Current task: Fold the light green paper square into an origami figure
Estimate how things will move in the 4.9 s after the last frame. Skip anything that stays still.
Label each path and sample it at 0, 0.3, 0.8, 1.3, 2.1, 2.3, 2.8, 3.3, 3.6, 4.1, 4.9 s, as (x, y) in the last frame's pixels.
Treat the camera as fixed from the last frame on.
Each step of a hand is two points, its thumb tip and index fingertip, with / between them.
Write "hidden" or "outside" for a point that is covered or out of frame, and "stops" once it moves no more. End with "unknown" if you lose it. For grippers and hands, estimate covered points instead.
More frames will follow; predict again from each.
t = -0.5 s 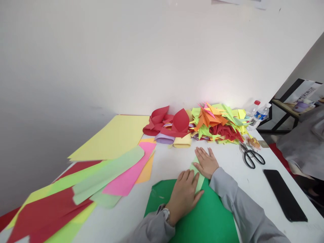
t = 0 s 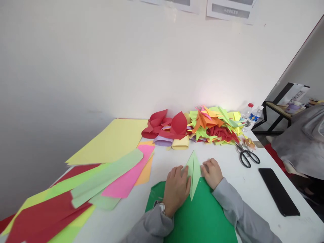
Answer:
light green folded origami paper: (193, 173) (192, 175) (193, 173) (193, 184) (196, 201) (196, 202) (197, 201) (199, 202) (199, 200) (197, 200) (195, 202)
left hand: (190, 176)/(190, 167) (189, 176)/(190, 167) (189, 172)/(184, 162) (196, 181)/(195, 182) (201, 197)/(199, 203) (201, 197)/(198, 204) (200, 186)/(191, 200) (201, 188)/(187, 196) (198, 183)/(197, 190) (198, 183)/(196, 187) (197, 185)/(190, 190)
right hand: (203, 165)/(202, 164) (197, 173)/(197, 169) (199, 172)/(200, 167) (194, 177)/(203, 183) (199, 173)/(200, 181) (201, 171)/(199, 178) (205, 168)/(200, 174) (195, 181)/(198, 180) (195, 182)/(198, 181) (194, 184)/(198, 182) (202, 169)/(202, 176)

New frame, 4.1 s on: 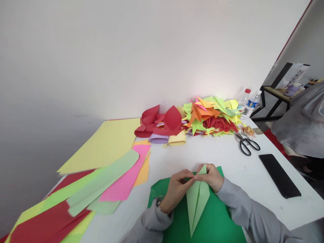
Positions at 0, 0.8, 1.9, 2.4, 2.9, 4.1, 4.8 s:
light green folded origami paper: (198, 194) (196, 196) (201, 187) (197, 200) (196, 202) (185, 181) (188, 179)
left hand: (197, 177)/(196, 181) (196, 179)/(191, 185) (195, 176)/(188, 184) (200, 180)/(189, 189) (195, 174)/(190, 180) (171, 159)/(170, 166) (193, 174)/(191, 171)
right hand: (193, 179)/(198, 176) (200, 163)/(201, 170) (202, 161)/(205, 166) (200, 163)/(199, 170) (194, 173)/(201, 181) (196, 168)/(200, 177) (194, 170)/(202, 178)

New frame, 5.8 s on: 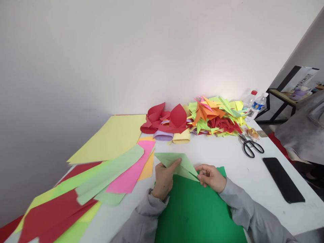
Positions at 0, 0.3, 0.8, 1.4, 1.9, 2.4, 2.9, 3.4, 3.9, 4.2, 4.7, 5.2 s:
light green folded origami paper: (179, 166) (184, 169) (189, 172) (192, 165) (190, 171) (191, 172) (194, 170) (199, 187) stops
left hand: (181, 159)/(177, 158) (186, 162)/(183, 161) (192, 167)/(191, 168) (189, 164)/(182, 179) (179, 156)/(174, 168) (176, 155)/(171, 166) (185, 160)/(180, 160) (196, 182)/(195, 179) (200, 200)/(201, 187) (199, 203)/(200, 194) (198, 202)/(202, 190) (199, 201)/(200, 189)
right hand: (195, 177)/(194, 172) (195, 175)/(194, 169) (193, 181)/(194, 182) (194, 181)/(195, 181) (193, 188)/(195, 186) (197, 177)/(199, 180) (203, 174)/(201, 164) (203, 180)/(201, 181) (206, 183)/(202, 181) (206, 186)/(201, 184) (205, 186)/(203, 184) (200, 176)/(204, 177)

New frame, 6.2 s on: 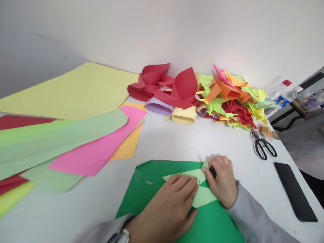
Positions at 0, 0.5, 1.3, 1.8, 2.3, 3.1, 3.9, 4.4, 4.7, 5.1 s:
left hand: (199, 207)/(201, 191) (198, 204)/(202, 192) (201, 210)/(204, 187) (201, 214)/(206, 186) (201, 210)/(207, 186) (201, 211)/(206, 188) (198, 206)/(206, 189) (196, 198)/(205, 187) (197, 196)/(203, 191) (196, 199)/(201, 196)
right hand: (204, 167)/(208, 172) (204, 167)/(208, 172) (205, 165)/(208, 165) (204, 164)/(209, 164) (206, 175)/(208, 163) (209, 172)/(210, 156) (210, 176)/(209, 158) (210, 175)/(209, 157) stops

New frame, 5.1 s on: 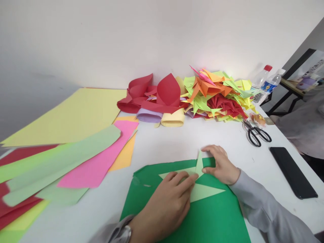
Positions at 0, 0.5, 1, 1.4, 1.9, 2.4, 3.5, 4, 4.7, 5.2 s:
light green folded origami paper: (195, 184) (196, 184) (192, 182) (193, 184) (193, 185) (195, 181) (196, 180) (196, 182) (195, 179) (196, 177)
left hand: (190, 193)/(196, 190) (188, 195)/(199, 189) (189, 183)/(193, 165) (188, 176)/(190, 157) (198, 178)/(194, 154) (200, 175)/(201, 165) (202, 172)/(202, 162) (201, 176)/(204, 160) (203, 172)/(204, 161) (206, 172)/(207, 162)
right hand: (203, 170)/(201, 152) (203, 168)/(202, 152) (197, 172)/(200, 164) (197, 167)/(197, 171) (197, 178)/(196, 164) (197, 170)/(194, 159) (198, 167)/(206, 175) (195, 168)/(206, 174) (192, 166)/(204, 172) (193, 162)/(203, 170)

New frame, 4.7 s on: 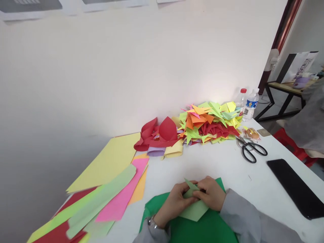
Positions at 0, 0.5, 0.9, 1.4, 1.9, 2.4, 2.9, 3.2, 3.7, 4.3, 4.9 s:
light green folded origami paper: (194, 205) (193, 203) (191, 202) (191, 203) (191, 199) (192, 198) (191, 207) (195, 205) (195, 201) (195, 202) (194, 197)
left hand: (199, 197)/(201, 186) (199, 197)/(202, 187) (195, 195)/(195, 192) (194, 197)/(191, 194) (194, 193)/(183, 193) (194, 196)/(195, 189) (194, 202)/(195, 189) (198, 198)/(198, 183) (197, 194)/(196, 191) (190, 195)/(194, 182) (184, 201)/(188, 185)
right hand: (191, 192)/(203, 196) (189, 189)/(202, 194) (190, 189)/(202, 193) (192, 187)/(203, 197) (193, 182)/(202, 191) outside (195, 197)/(200, 190) (195, 192)/(203, 196) (196, 187)/(202, 193) (199, 187)/(202, 194) (203, 186)/(202, 192)

